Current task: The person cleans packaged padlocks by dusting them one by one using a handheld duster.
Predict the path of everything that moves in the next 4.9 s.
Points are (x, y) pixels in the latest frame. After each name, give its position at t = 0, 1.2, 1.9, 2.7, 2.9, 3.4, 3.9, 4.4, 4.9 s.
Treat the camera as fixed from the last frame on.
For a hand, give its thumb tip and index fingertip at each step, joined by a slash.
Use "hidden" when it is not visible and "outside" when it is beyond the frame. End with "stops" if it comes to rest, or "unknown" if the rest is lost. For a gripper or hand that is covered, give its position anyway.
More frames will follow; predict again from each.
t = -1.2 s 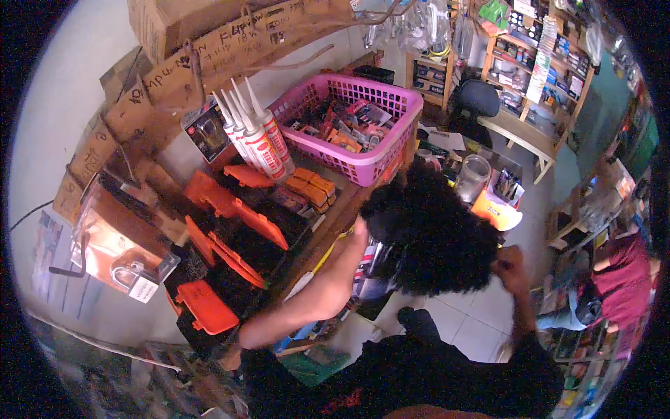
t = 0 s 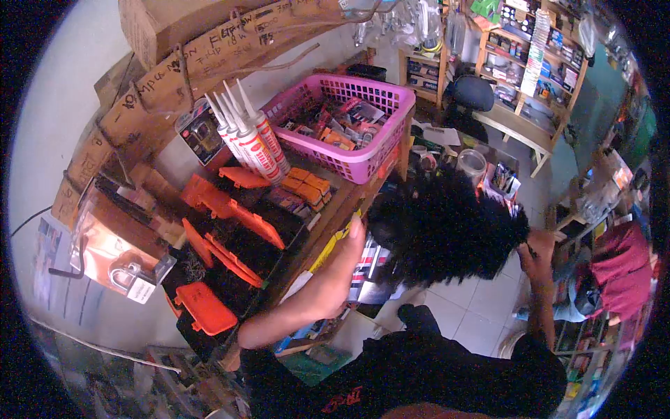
black feather duster: (448, 228) (467, 203) (461, 219) (459, 213) (453, 214) (442, 223) (446, 220) (432, 220) (438, 224)
padlock in red and black package: (373, 264) (378, 231) (385, 243) (380, 237) (383, 243) (386, 239) stops
left hand: (347, 217)/(390, 223) (355, 201)/(393, 201) (368, 218)/(396, 213) (354, 212)/(384, 208) (348, 199)/(393, 201) (341, 199)/(398, 212) (350, 201)/(401, 222) (363, 199)/(400, 213) (355, 204)/(398, 219)
right hand: (516, 246)/(529, 250) (542, 215)/(540, 204) (537, 220)/(543, 219) (528, 215)/(533, 214) (525, 221)/(527, 221) (504, 232)/(505, 232) (504, 230)/(505, 225) (502, 236)/(499, 228) (504, 244)/(504, 241)

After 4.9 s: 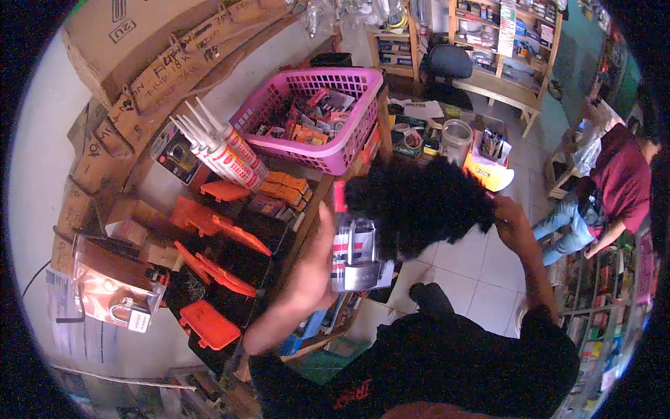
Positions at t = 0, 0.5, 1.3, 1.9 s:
black feather duster: (423, 205) (432, 199) (411, 199) (408, 197)
padlock in red and black package: (360, 237) (355, 226) (360, 236) (339, 225)
left hand: (314, 207)/(368, 212) (312, 198)/(366, 206) (323, 200)/(368, 201) (285, 195)/(343, 181)
right hand: (497, 217)/(496, 213) (494, 215)/(489, 214) (486, 218)/(485, 218) (484, 236)/(484, 236)

